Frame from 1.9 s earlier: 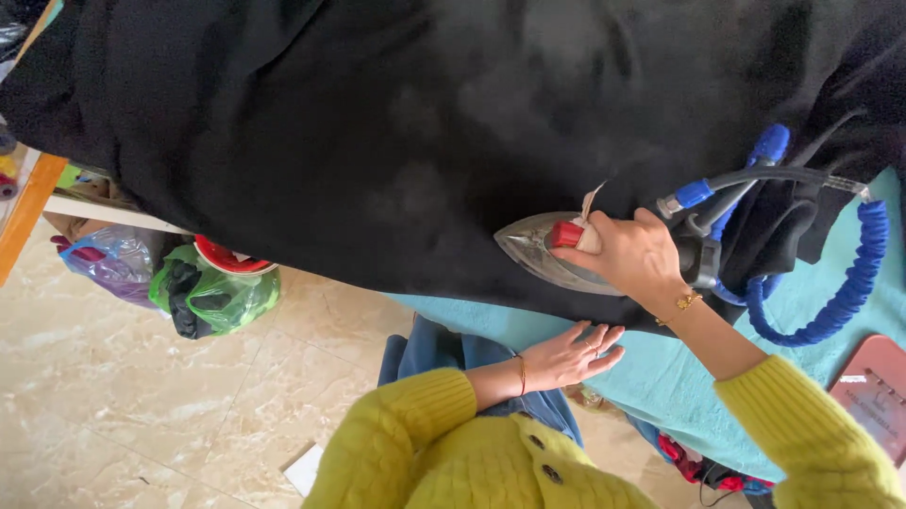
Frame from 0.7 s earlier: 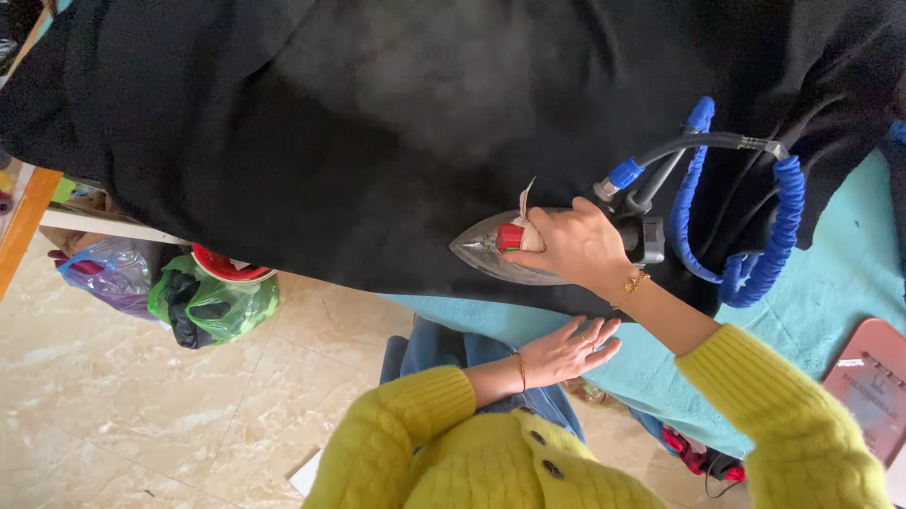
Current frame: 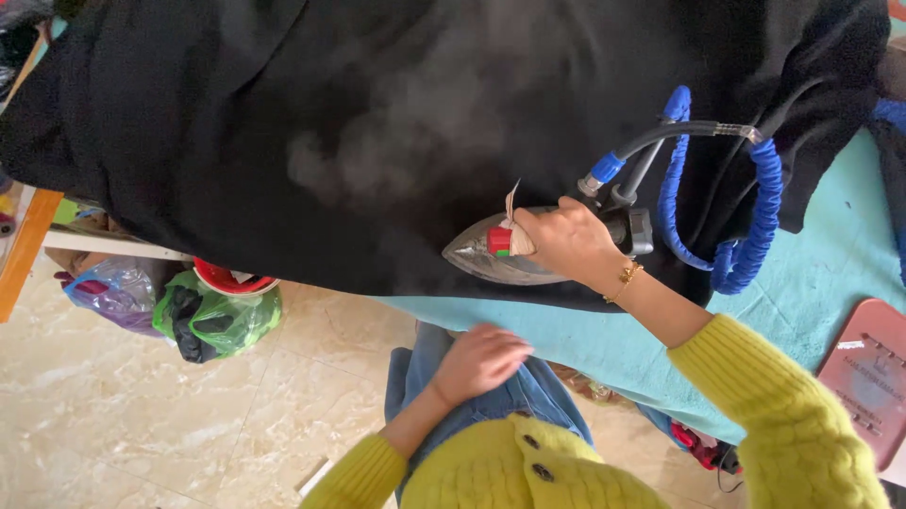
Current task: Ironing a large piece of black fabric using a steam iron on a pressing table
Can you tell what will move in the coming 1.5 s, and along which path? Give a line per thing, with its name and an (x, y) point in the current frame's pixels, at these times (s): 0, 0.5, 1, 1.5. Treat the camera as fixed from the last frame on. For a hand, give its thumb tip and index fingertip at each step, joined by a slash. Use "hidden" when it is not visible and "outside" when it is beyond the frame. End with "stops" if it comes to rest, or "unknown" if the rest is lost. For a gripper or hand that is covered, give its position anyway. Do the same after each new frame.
steam iron with red handle and blue hose: (534, 250) (677, 349) (869, 410) (839, 384)
left hand: (523, 357)/(531, 349) (344, 292)/(359, 297) (299, 265)/(305, 268) (327, 238)/(350, 218)
right hand: (527, 247)/(526, 225) (697, 329)/(673, 308) (871, 428)/(898, 405) (577, 351)/(554, 344)

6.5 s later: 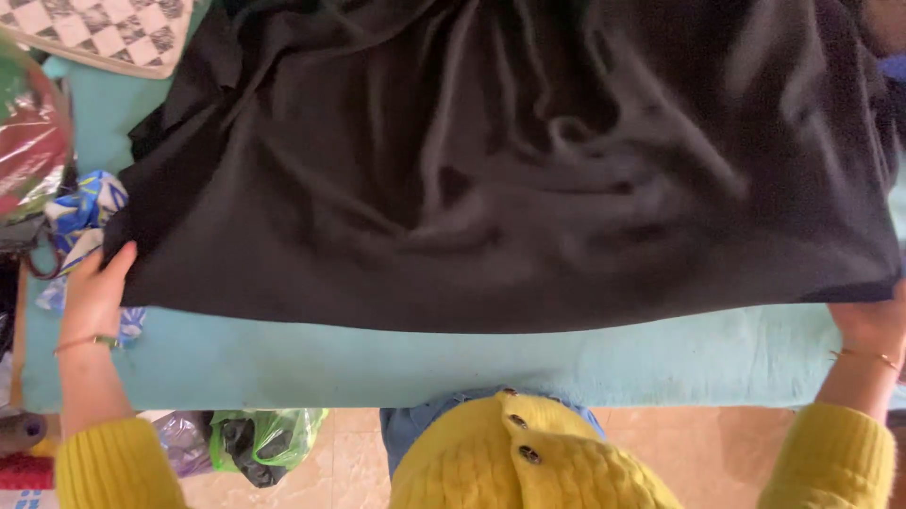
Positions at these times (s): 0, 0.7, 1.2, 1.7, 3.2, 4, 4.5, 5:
large black fabric: (503, 170) (497, 195) (489, 202) (489, 192) (506, 120) (539, 135) (514, 211) (549, 163)
left hand: (134, 244)/(135, 246) (87, 290)/(90, 317) unknown
right hand: (897, 267)/(878, 238) (864, 291)/(852, 264) (819, 301)/(812, 285) (805, 305)/(808, 301) outside (765, 274)/(748, 272) unknown

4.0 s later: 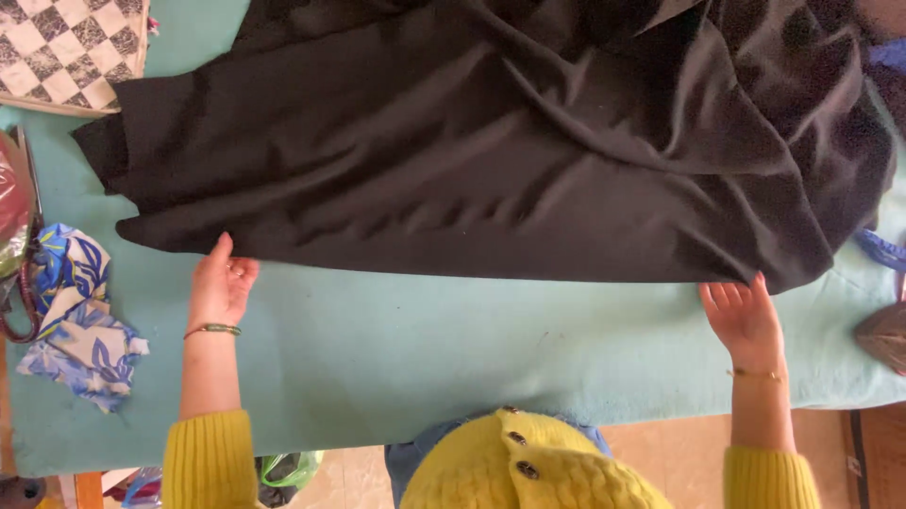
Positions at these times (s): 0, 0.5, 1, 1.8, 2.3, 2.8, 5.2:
large black fabric: (524, 148) (505, 227) (541, 170) (521, 173) (514, 178) (542, 180) (531, 140)
left hand: (221, 234)/(229, 239) outside (201, 192)/(197, 205) (182, 263)/(154, 270) (194, 241)/(187, 242) (25, 273)/(42, 274) unknown

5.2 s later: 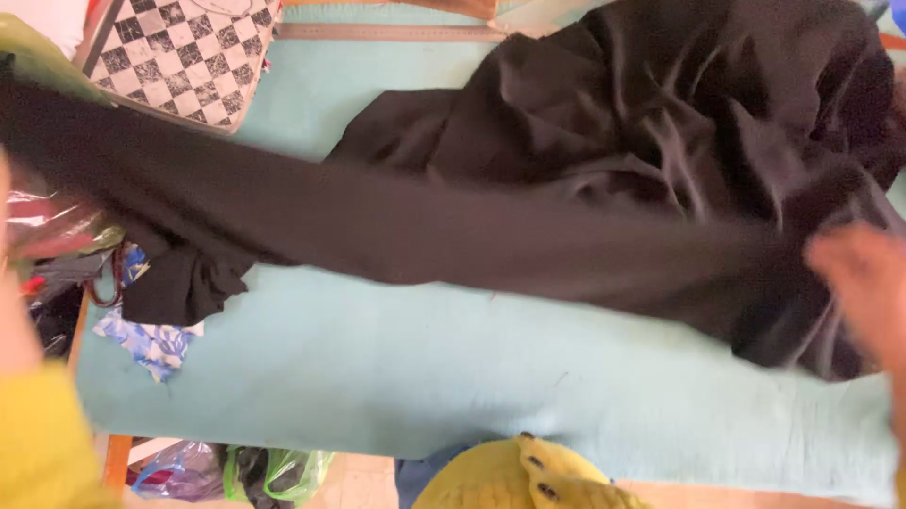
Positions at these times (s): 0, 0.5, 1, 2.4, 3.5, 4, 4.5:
large black fabric: (566, 191) (546, 174) (517, 150) (509, 233) (509, 233) (530, 221) (539, 222)

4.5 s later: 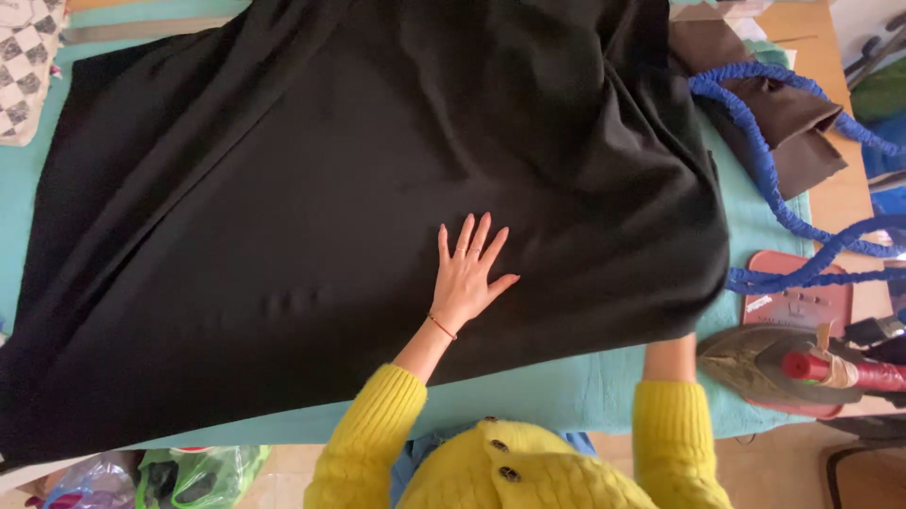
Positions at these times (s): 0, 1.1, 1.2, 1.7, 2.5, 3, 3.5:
steam iron with red handle and blue hose: (787, 366) (787, 366) (787, 366) (798, 357) (503, 275) (498, 249) (552, 283)
large black fabric: (375, 205) (377, 229) (377, 231) (371, 226) stops
left hand: (520, 278)/(507, 228) (589, 423)/(607, 388) (584, 436)/(603, 413) (428, 314)/(410, 280) (489, 420)/(488, 375) (490, 429)/(488, 380) (487, 423)/(492, 386)
right hand: (681, 248)/(682, 233) (608, 222)/(603, 209) (648, 271)/(646, 251) (829, 375)/(836, 354) (467, 299)/(471, 266) (441, 267)/(470, 242) (501, 308)/(517, 267)

